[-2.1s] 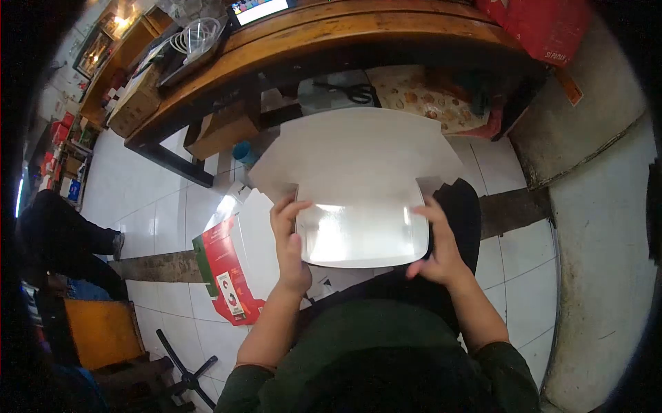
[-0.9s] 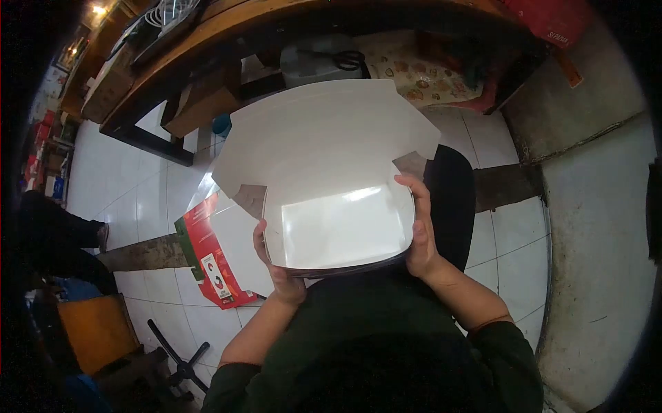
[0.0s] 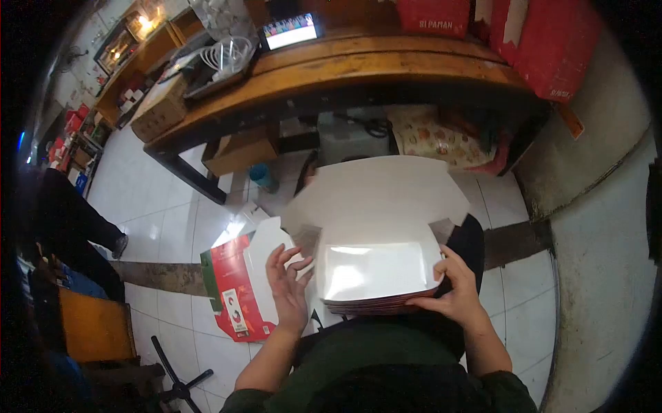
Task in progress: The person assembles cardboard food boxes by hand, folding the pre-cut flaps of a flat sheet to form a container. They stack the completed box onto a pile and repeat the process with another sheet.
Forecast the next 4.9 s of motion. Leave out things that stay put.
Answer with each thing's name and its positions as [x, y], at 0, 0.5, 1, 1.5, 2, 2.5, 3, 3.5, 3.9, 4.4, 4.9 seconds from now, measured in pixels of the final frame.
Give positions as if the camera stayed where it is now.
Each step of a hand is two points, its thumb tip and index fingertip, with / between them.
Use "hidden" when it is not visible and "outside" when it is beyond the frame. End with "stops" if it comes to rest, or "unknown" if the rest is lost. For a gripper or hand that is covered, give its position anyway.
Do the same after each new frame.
stack of nested food boxes: [376, 253] [533, 184] [519, 221] [528, 225] stops
red-green cardboard box sheet: [326, 318] [328, 267] [328, 263] [330, 268] [331, 272] [332, 269] [334, 267] [341, 246] [307, 229] [328, 191] [405, 213]
left hand: [279, 273]/[287, 244] [330, 216]/[316, 193] [329, 226]/[326, 209] [329, 232]/[345, 218] [325, 239]/[322, 220] [328, 238]/[332, 223] [326, 241]/[336, 228] [319, 249]/[329, 226] [343, 264]/[351, 243] [369, 268]/[377, 257] [367, 273]/[367, 247]
right hand: [409, 303]/[436, 275] [533, 239]/[557, 245] [514, 258]/[531, 251] [443, 235]/[454, 205] [388, 240]/[398, 206] [389, 241]/[397, 212] [401, 232]/[402, 226] [409, 283]/[400, 280] [409, 287]/[401, 273] [401, 277]/[399, 265] [397, 247]/[403, 229]

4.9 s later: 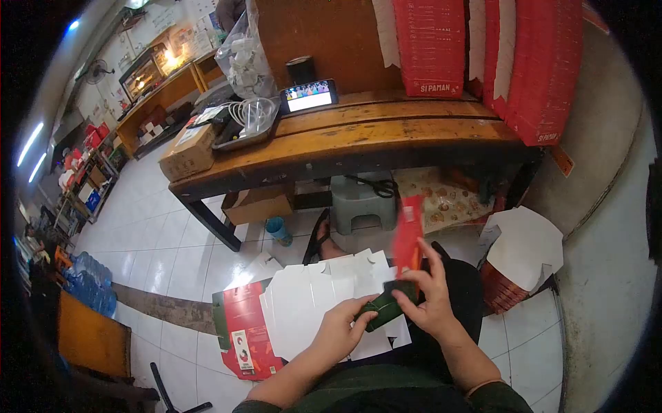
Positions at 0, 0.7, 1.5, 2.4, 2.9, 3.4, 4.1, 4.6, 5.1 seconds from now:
red-green cardboard box sheet: [405, 263] [399, 276] [351, 294] [347, 292] [358, 269] [349, 293] [354, 292] [361, 289] [474, 228]
left hand: [373, 315]/[373, 293] [372, 325]/[371, 317] [341, 331]/[340, 256] [362, 308]/[366, 285] [363, 315]/[374, 300] [363, 320]/[366, 292] [372, 322]/[374, 286] [365, 328]/[372, 293] [405, 262]/[412, 237]
right hand: [398, 292]/[403, 276] [429, 269]/[434, 243] [381, 327]/[375, 301] [388, 326]/[386, 304] [392, 299]/[395, 272] [384, 304]/[386, 292] [397, 297]/[394, 291] [382, 321]/[377, 311] [512, 289]/[521, 283]

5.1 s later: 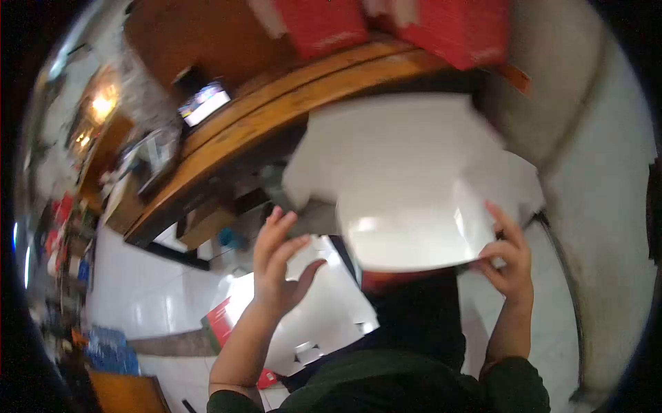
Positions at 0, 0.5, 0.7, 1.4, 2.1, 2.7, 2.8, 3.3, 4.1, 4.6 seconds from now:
red-green cardboard box sheet: [403, 196] [489, 183] [499, 187] [497, 197] [495, 195] [496, 195] [495, 193] [497, 190] [484, 200] [484, 200]
red-green cardboard box sheet: [316, 310] [316, 310] [316, 310] [316, 310] [316, 310] [316, 310] [316, 310] [316, 310] [302, 305] [288, 278]
left hand: [321, 261]/[307, 239] [448, 229]/[455, 218] [444, 228]/[448, 214] [448, 219]/[450, 208] [454, 196]/[461, 177] [466, 179]/[459, 181] [468, 177]/[459, 183] [442, 196]/[429, 187] [272, 287]/[271, 277] [231, 304]/[243, 281]
right hand: [473, 262]/[484, 254] [492, 242]/[503, 240] [499, 240]/[514, 244] [504, 246]/[509, 243] [525, 235]/[527, 206] [522, 234]/[526, 209] [522, 234]/[524, 210] [530, 231]/[525, 214] [375, 265]/[379, 230] [284, 338]/[275, 328]

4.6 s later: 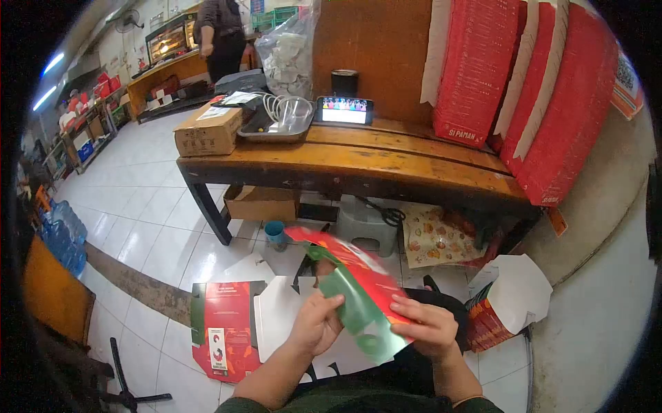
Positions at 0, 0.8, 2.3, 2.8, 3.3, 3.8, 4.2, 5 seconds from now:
red-green cardboard box sheet: [357, 294] [358, 290] [415, 303] [399, 296] [410, 298] [371, 310] [364, 330] [349, 309]
left hand: [336, 293]/[350, 278] [381, 316]/[393, 308] [379, 321]/[385, 307] [380, 323]/[385, 306] [384, 335]/[380, 332] [379, 322]/[381, 279] [360, 301]/[364, 285] [383, 326]/[386, 305]
right hand: [401, 334]/[399, 324] [410, 332]/[415, 318] [443, 299]/[453, 280] [404, 311]/[407, 300] [442, 296]/[445, 274] [401, 341]/[406, 312] [406, 345]/[416, 312] [390, 330]/[395, 313]

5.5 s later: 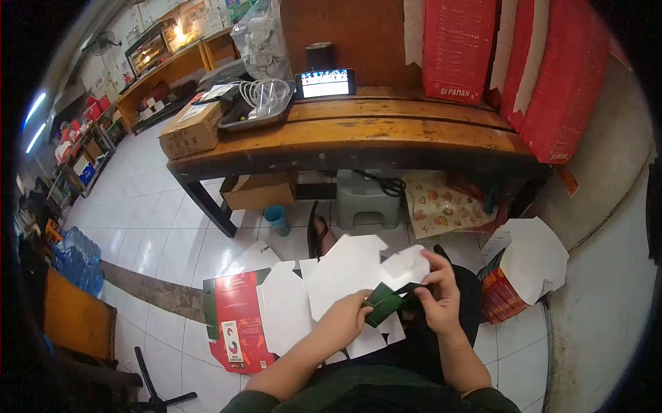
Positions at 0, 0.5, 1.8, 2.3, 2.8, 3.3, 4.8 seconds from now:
red-green cardboard box sheet: [362, 281] [353, 287] [548, 250] [539, 260] [535, 265] [533, 267] [537, 254]
red-green cardboard box sheet: [293, 312] [293, 312] [293, 312] [293, 312] [293, 312] [293, 312] [348, 300]
left hand: [368, 309]/[373, 293] [366, 315]/[371, 280] [503, 284]/[518, 273] [501, 280]/[505, 268] [495, 275]/[498, 270] [505, 259]/[516, 245] [355, 282]/[351, 261]
right hand: [412, 292]/[421, 286] [393, 307]/[397, 296] [537, 295]/[541, 291] [530, 300]/[534, 305] [546, 302]/[552, 282] [547, 299]/[551, 281] [546, 285]/[558, 270]

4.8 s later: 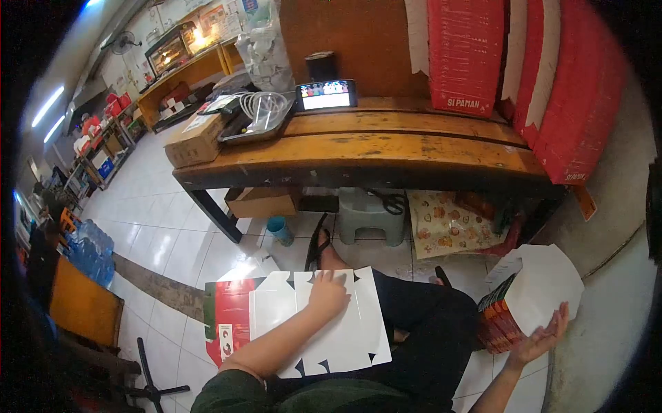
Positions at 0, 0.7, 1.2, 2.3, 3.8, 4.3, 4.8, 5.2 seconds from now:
red-green cardboard box sheet: [326, 322] [313, 327] [316, 327] [321, 326] [318, 332] [310, 317] [308, 287] [333, 290]
left hand: [347, 300]/[344, 279] [331, 285]/[336, 276] [327, 286]/[331, 275] [328, 287]/[326, 277] [331, 310]/[332, 300] [331, 310]/[312, 286] [341, 317]/[353, 302] [344, 317]/[356, 306]
right hand: [543, 327]/[559, 311] [462, 322]/[467, 311] [433, 330]/[435, 320] [391, 342]/[392, 334] [394, 327]/[401, 305] [393, 328]/[393, 318] [393, 346]/[386, 332] [377, 353]/[378, 341]

